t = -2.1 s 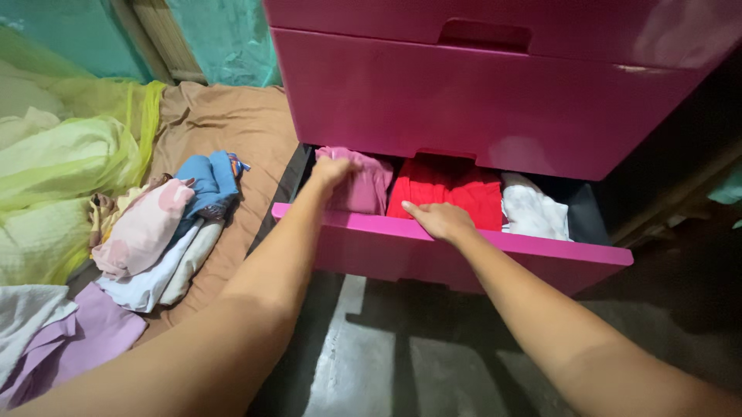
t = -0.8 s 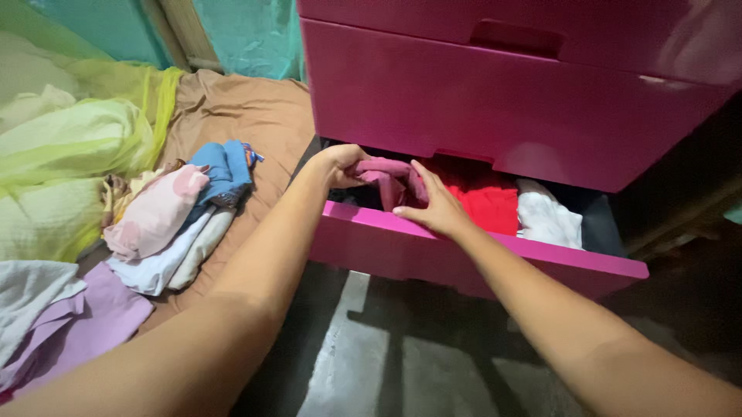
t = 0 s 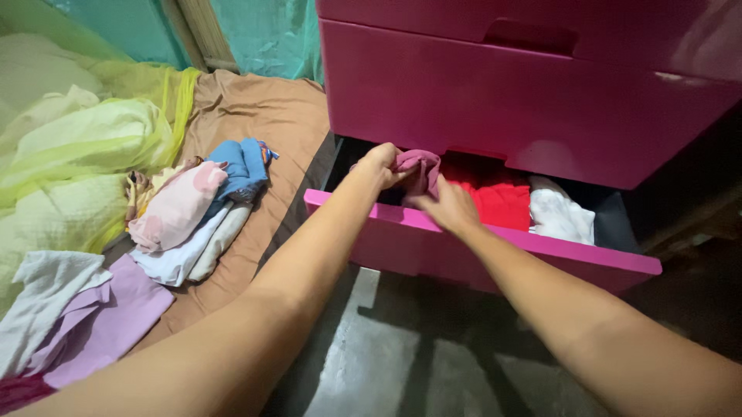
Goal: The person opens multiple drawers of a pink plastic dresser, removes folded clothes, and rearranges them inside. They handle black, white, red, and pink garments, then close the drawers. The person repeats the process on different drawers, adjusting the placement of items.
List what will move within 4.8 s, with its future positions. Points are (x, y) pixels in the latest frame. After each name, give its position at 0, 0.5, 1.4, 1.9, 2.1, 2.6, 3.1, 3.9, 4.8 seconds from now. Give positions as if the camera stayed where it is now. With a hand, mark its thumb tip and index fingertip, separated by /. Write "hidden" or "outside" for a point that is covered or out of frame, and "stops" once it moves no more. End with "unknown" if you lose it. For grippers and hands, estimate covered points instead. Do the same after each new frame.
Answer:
pink printed shirt: (420, 170) (408, 173) (432, 164) (416, 174) (410, 188) (400, 179) (385, 179) (380, 168) (380, 168)
red folded garment: (489, 197) (489, 197) (489, 197) (489, 197) (489, 197) (489, 197) (489, 197) (463, 188) (476, 191)
left hand: (402, 154)/(416, 154) (404, 174)/(369, 160) (392, 150)/(401, 162) (391, 156)/(401, 156) (387, 176)/(390, 177) (377, 163)/(345, 141) (360, 197)/(350, 188) (439, 209)/(423, 204) (436, 206)/(421, 204)
right hand: (412, 202)/(435, 183) (442, 128)/(411, 158) (466, 131)/(457, 132) (469, 155)/(443, 188) (445, 160)/(431, 179) (418, 183)/(411, 173) (417, 184)/(415, 177) (490, 187)/(518, 189) (488, 211)/(511, 207)

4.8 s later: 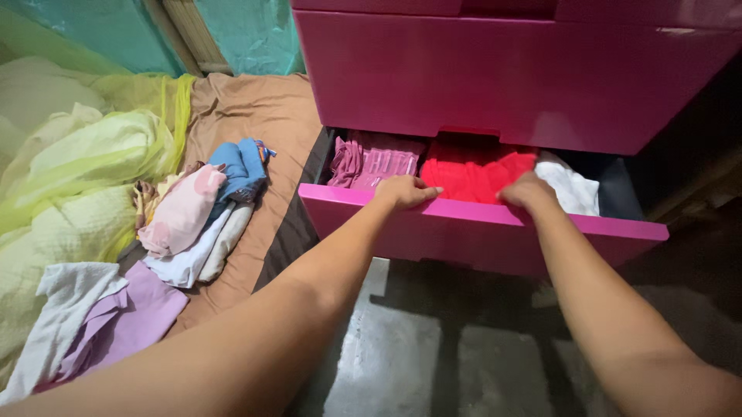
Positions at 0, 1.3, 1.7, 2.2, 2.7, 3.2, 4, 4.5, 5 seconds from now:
white garment with black print: (569, 186) (569, 186) (560, 180) (554, 177) (566, 174) stops
left hand: (439, 193)/(425, 193) (418, 183)/(409, 172) (428, 188)/(410, 191) (425, 189)/(410, 200) (427, 191)/(417, 191) (436, 184)/(421, 192) (434, 190)/(425, 184) (443, 174)/(424, 151) (449, 184)/(432, 178)
right hand: (494, 193)/(518, 187) (492, 184)/(491, 180) (519, 187)/(530, 170) (546, 191)/(541, 169) (478, 201)/(477, 182) (513, 195)/(506, 179) (537, 194)/(534, 181) (509, 168)/(515, 148) (497, 177)/(505, 166)

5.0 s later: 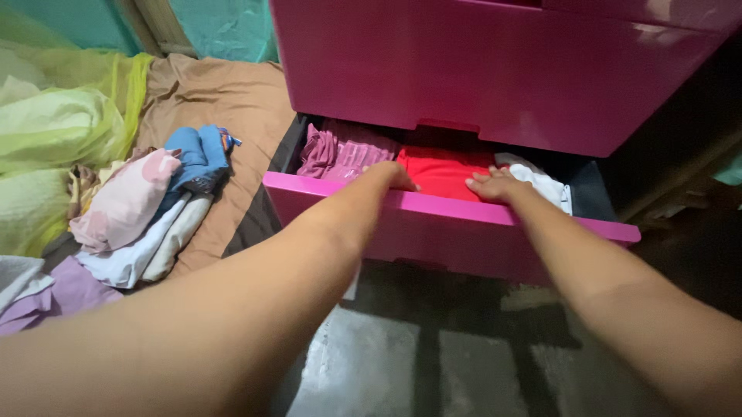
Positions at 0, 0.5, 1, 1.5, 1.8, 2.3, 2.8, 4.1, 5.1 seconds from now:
pink drawer of pink, red and white clothes: (444, 232) (444, 232) (444, 232) (444, 232) (440, 229) (441, 216) (430, 171) (403, 190) (403, 190)
pink drawer of blue, yellow and white clothes: (464, 66) (464, 66) (464, 66) (464, 66) (464, 66) (464, 66) (464, 66) (450, 36) (463, 115)
left hand: (419, 190)/(403, 182) (432, 184)/(408, 181) (417, 201)/(415, 168) (378, 158)/(348, 175) (371, 169)/(345, 133) (404, 195)/(372, 122) (407, 153)/(375, 93) (373, 3)/(410, 57) (384, 99)/(399, 129)
right hand: (466, 183)/(474, 173) (493, 188)/(508, 198) (479, 189)/(489, 166) (484, 216)/(506, 183) (481, 229)/(515, 187) (484, 197)/(525, 157) (480, 158)/(522, 114) (485, 17)/(441, 54) (482, 118)/(500, 111)

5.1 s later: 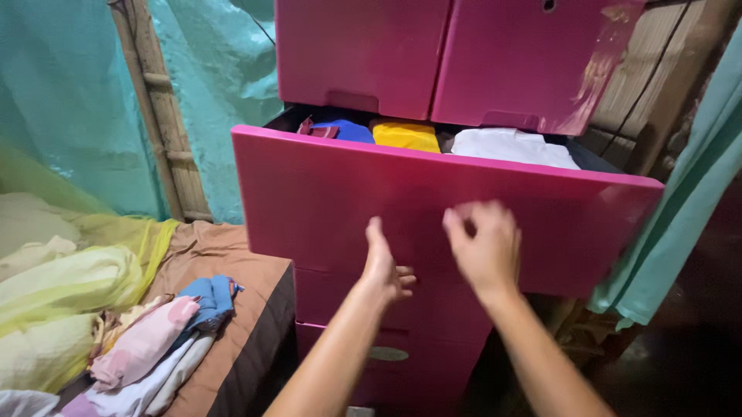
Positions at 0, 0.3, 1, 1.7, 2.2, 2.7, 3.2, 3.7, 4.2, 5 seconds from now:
yellow folded garment: (406, 137) (406, 137) (421, 137) (409, 136) (435, 104) (424, 85) (437, 140) (431, 145) (421, 138) (423, 143)
left hand: (378, 212)/(390, 243) (436, 109)/(416, 99) (395, 147)/(389, 146) (385, 118)/(378, 121) (391, 60)/(441, 95) (416, 79)/(422, 79) (401, 143)/(396, 141) (412, 159)/(407, 157) (398, 148)/(385, 142) (420, 128)/(412, 119)
right hand: (447, 220)/(460, 218) (461, 146)/(478, 131) (462, 130)/(468, 136) (423, 132)/(430, 144) (466, 36)/(445, 49) (450, 64)/(425, 81) (439, 124)/(437, 138) (491, 158)/(504, 152) (487, 168)/(495, 155) (516, 112)/(523, 119)

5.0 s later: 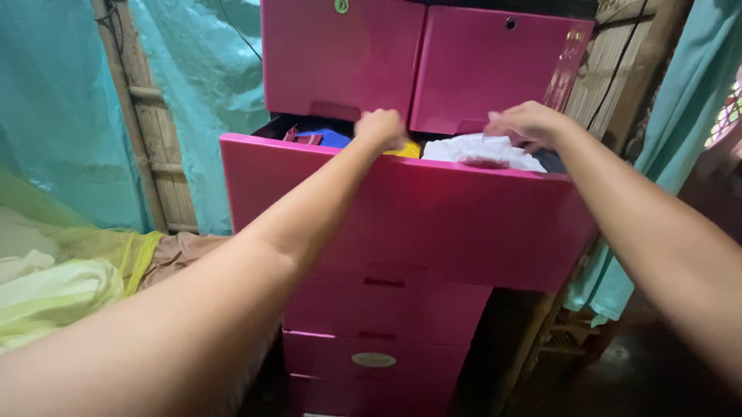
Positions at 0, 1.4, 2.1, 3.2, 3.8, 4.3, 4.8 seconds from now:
plain white garment: (482, 152) (479, 155) (484, 153) (487, 159) (496, 161) (506, 163) (493, 159)
left hand: (398, 138)/(392, 130) (458, 156)/(447, 154) (445, 151)/(438, 153) (466, 166)/(448, 171) (478, 137)/(467, 156) (468, 165)/(457, 160) (468, 163)/(457, 167)
right hand: (489, 123)/(496, 130) (491, 133)/(489, 130) (526, 154)/(540, 163) (491, 165)/(504, 167) (497, 176)/(484, 167) (506, 134)/(507, 159) (510, 149)/(519, 175)

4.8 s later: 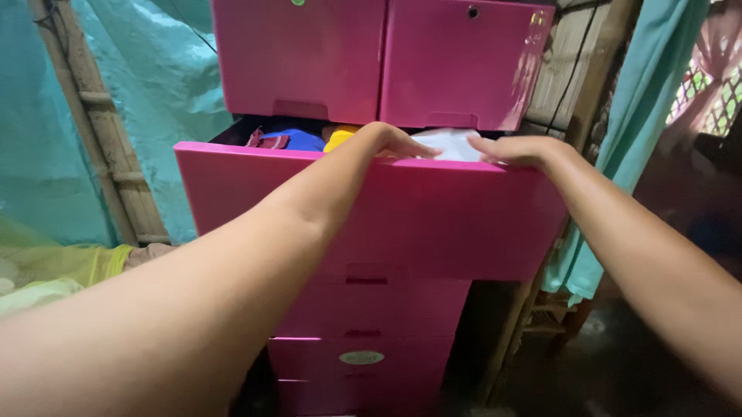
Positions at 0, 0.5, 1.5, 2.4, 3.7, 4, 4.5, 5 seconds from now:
yellow folded garment: (339, 140) (339, 140) (339, 140) (326, 140) (343, 136) (359, 134) (367, 145) (332, 136)
blue and maroon garment: (286, 140) (311, 138) (305, 140) (259, 131) stops
left hand: (436, 152)/(426, 157) (334, 150)/(316, 155) (290, 156)/(287, 142) (335, 140)/(324, 131) (326, 152)/(317, 152) (343, 139)/(335, 131) (367, 154)/(361, 154) (425, 146)/(411, 161)
right hand: (475, 136)/(487, 161) (400, 125)/(400, 118) (332, 148)/(333, 143) (331, 130)/(344, 148) (344, 138)/(353, 144) (349, 130)/(358, 136) (465, 138)/(488, 137) (483, 155)/(497, 155)

